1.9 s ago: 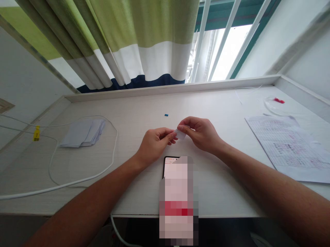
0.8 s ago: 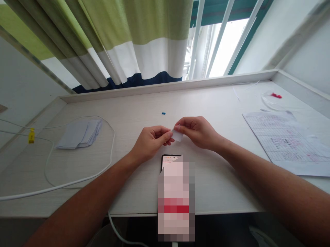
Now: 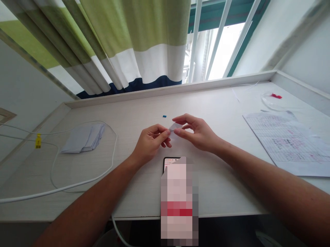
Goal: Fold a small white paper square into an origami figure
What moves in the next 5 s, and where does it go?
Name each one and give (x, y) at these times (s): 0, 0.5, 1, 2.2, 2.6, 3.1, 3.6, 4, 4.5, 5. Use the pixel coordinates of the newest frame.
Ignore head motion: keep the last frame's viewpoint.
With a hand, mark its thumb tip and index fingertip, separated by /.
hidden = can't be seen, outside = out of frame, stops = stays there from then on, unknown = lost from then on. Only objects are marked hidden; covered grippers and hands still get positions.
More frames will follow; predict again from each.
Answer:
small folded white paper: (175, 128) (178, 139) (170, 129) (173, 126) stops
left hand: (173, 130)/(170, 135) (176, 136)/(174, 141) (167, 128)/(168, 131) (176, 130)/(170, 132) (178, 134)/(172, 134) (178, 131)/(171, 134) (179, 133)/(175, 133) (180, 134)/(173, 135) (177, 132)/(173, 131) (179, 135)/(177, 136)
right hand: (173, 130)/(172, 123) (172, 130)/(174, 138) (176, 136)/(168, 136) (173, 126)/(175, 128) (173, 126)/(177, 124) (174, 128)/(179, 118) (175, 126)/(178, 121) (174, 126)/(178, 124) (173, 129)/(173, 127) (175, 123)/(177, 129)

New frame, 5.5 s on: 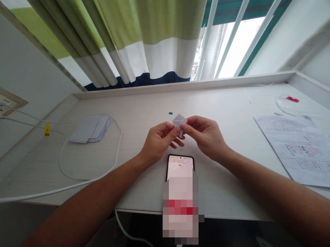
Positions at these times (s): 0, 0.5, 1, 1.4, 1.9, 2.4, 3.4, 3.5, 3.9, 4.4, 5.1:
small folded white paper: (179, 122) (181, 122) (181, 122) (183, 125) (187, 126) (178, 129) (179, 128) (179, 129) (178, 128) (173, 125) (174, 130)
left hand: (182, 127)/(179, 134) (186, 135)/(182, 131) (185, 130)/(184, 134) (187, 134)/(182, 140) (189, 137)/(183, 144) (179, 131)/(179, 133) (183, 132)/(176, 127) (184, 132)/(175, 128) (186, 134)/(176, 132) (181, 130)/(173, 128) (183, 137)/(177, 132)
right hand: (179, 126)/(181, 128) (180, 125)/(182, 125) (181, 126)/(184, 126) (178, 132)/(180, 133) (180, 131)/(183, 136) (179, 125)/(183, 117) (179, 125)/(180, 125) (179, 126)/(180, 126) (179, 126)/(180, 126) (175, 148)/(172, 122) (179, 167)/(172, 117)

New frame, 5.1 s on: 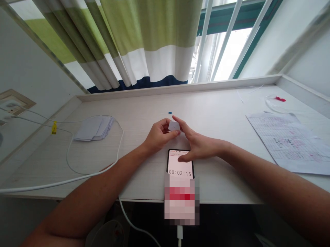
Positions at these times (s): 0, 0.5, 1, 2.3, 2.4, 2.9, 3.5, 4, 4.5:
small folded white paper: (174, 126) (176, 123) (177, 122) (179, 120) (179, 121) (178, 123) (178, 123) (177, 125) (176, 128)
left hand: (182, 132)/(177, 128) (182, 129)/(177, 126) (181, 129)/(176, 120) (182, 128)/(180, 125) (182, 128)/(180, 123) (178, 124)/(173, 118) (179, 123)/(178, 122) (176, 123)/(178, 119) (176, 128)/(176, 125)
right hand: (179, 160)/(172, 114) (177, 149)/(172, 115) (179, 123)/(179, 126) (179, 125)/(183, 124) (179, 125)/(182, 123) (179, 122)/(183, 118) (179, 124)/(179, 125) (178, 125)/(185, 121) (181, 133)/(179, 131)

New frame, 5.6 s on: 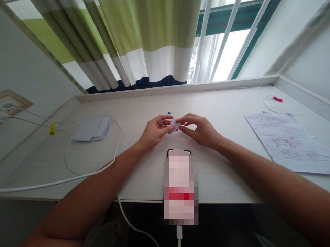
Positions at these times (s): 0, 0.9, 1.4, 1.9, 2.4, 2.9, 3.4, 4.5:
small folded white paper: (175, 125) (176, 129) (176, 130) (176, 130) (178, 135) (179, 138) (180, 141) (181, 143)
left hand: (176, 127)/(173, 118) (178, 124)/(173, 122) (178, 125)/(172, 124) (174, 131)/(172, 122) (174, 132)/(176, 128) (177, 137)/(180, 130) (177, 136)/(182, 137) (178, 140)/(180, 141)
right hand: (179, 127)/(175, 125) (176, 129)/(178, 130) (176, 128)/(179, 127) (177, 128)/(174, 125) (183, 132)/(179, 132) (183, 134)/(182, 135) (185, 134)/(183, 137) (185, 135)/(185, 139)

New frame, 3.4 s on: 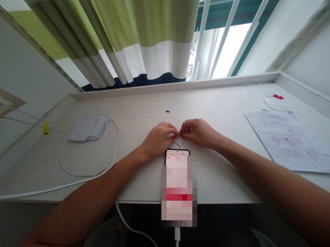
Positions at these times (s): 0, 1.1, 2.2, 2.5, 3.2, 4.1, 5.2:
small folded white paper: (178, 140) (180, 143) (179, 130) (179, 130) (179, 130) (179, 130) (178, 136)
left hand: (175, 136)/(181, 136) (176, 139)/(179, 140) (178, 129)/(178, 125) (178, 129)/(178, 125) (179, 129)/(179, 126) (179, 130)/(179, 125) (180, 127)/(178, 132)
right hand: (184, 133)/(181, 136) (184, 134)/(183, 138) (178, 128)/(181, 131) (178, 128)/(181, 130) (178, 128)/(181, 131) (180, 124)/(181, 128) (176, 128)/(180, 134)

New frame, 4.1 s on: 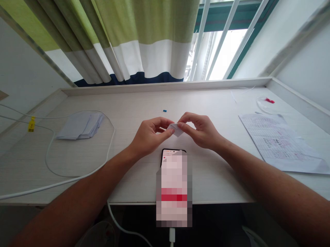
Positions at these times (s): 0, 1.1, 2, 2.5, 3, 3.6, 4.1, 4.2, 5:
small folded white paper: (176, 130) (175, 136) (178, 132) (167, 130) (172, 128) (172, 130) (174, 128) (174, 129) (176, 130)
left hand: (176, 130)/(176, 125) (177, 126)/(175, 131) (182, 134)/(177, 127) (173, 123)/(169, 124) (173, 128)/(176, 121) (176, 124)/(176, 125) (170, 119)/(177, 125) (171, 119)/(178, 125) (175, 124)/(176, 127)
right hand: (177, 124)/(178, 128) (174, 127)/(177, 134) (176, 121)/(180, 130) (174, 134)/(168, 135) (176, 132)/(177, 134) (175, 125)/(176, 126) (176, 124)/(179, 128) (176, 124)/(178, 127) (174, 125)/(176, 129)

